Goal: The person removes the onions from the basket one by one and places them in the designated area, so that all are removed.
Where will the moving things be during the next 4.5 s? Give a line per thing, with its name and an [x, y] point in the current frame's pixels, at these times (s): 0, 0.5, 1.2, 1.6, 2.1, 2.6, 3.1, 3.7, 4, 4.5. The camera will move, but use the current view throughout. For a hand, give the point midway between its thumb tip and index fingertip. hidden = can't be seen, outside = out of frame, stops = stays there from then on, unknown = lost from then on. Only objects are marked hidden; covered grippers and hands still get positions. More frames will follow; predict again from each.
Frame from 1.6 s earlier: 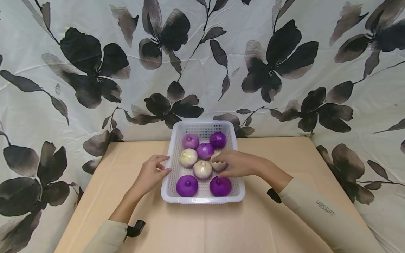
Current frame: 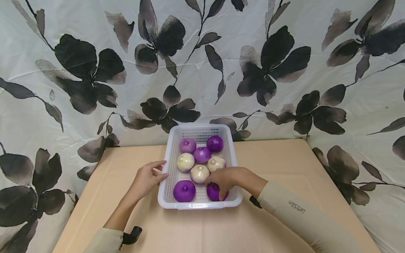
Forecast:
large purple onion: [218, 190] [218, 185] [227, 164] [241, 154] [252, 145] [251, 145] [246, 147] stops
right hand: [212, 196] [214, 188] [222, 167] [237, 155] [248, 145] [248, 143] [244, 145] stops

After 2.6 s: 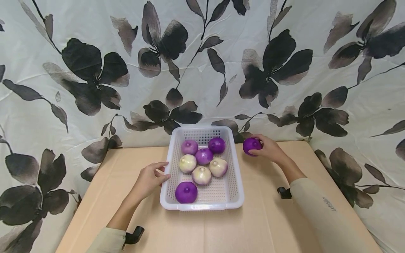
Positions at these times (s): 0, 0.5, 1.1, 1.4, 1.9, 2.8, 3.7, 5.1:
large purple onion: [252, 146] [247, 149] [246, 151] stops
right hand: [250, 144] [246, 147] [245, 147] [244, 147] [244, 147] [247, 141] [226, 147] [212, 168]

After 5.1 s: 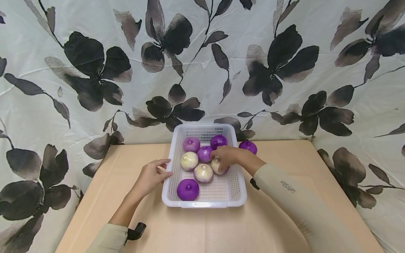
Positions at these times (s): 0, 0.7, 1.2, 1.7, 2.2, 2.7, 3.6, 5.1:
white onion with purple base: [220, 165] [220, 167] [219, 164] [222, 152] [240, 140] [263, 133] [270, 144] [267, 147]
right hand: [214, 166] [215, 170] [215, 167] [217, 155] [234, 142] [258, 133] [268, 142] [266, 144]

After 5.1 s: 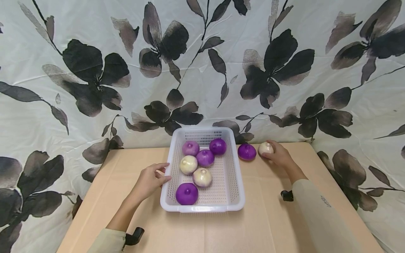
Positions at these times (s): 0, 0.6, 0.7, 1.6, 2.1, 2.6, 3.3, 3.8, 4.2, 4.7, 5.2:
right hand: [265, 147] [266, 147] [266, 146] [250, 137] [224, 148] [205, 164] [199, 176] [197, 178] stops

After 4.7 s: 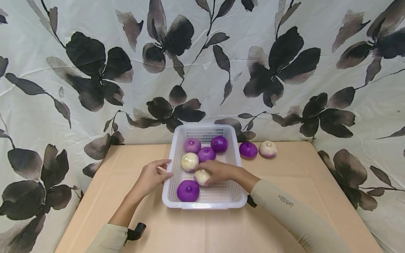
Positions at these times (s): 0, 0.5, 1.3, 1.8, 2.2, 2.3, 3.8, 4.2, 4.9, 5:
white onion with purple base: [203, 176] [204, 174] [218, 161] [237, 150] [256, 144] [264, 142] [292, 149] stops
right hand: [198, 179] [199, 176] [212, 163] [233, 152] [252, 143] [260, 141] [292, 146] stops

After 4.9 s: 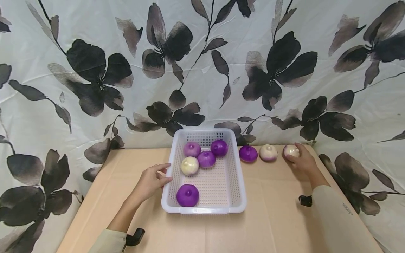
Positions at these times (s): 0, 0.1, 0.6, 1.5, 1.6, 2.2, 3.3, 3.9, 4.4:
right hand: [293, 149] [293, 149] [294, 148] [291, 140] [286, 137] [249, 137] [188, 176] [185, 192] [184, 197]

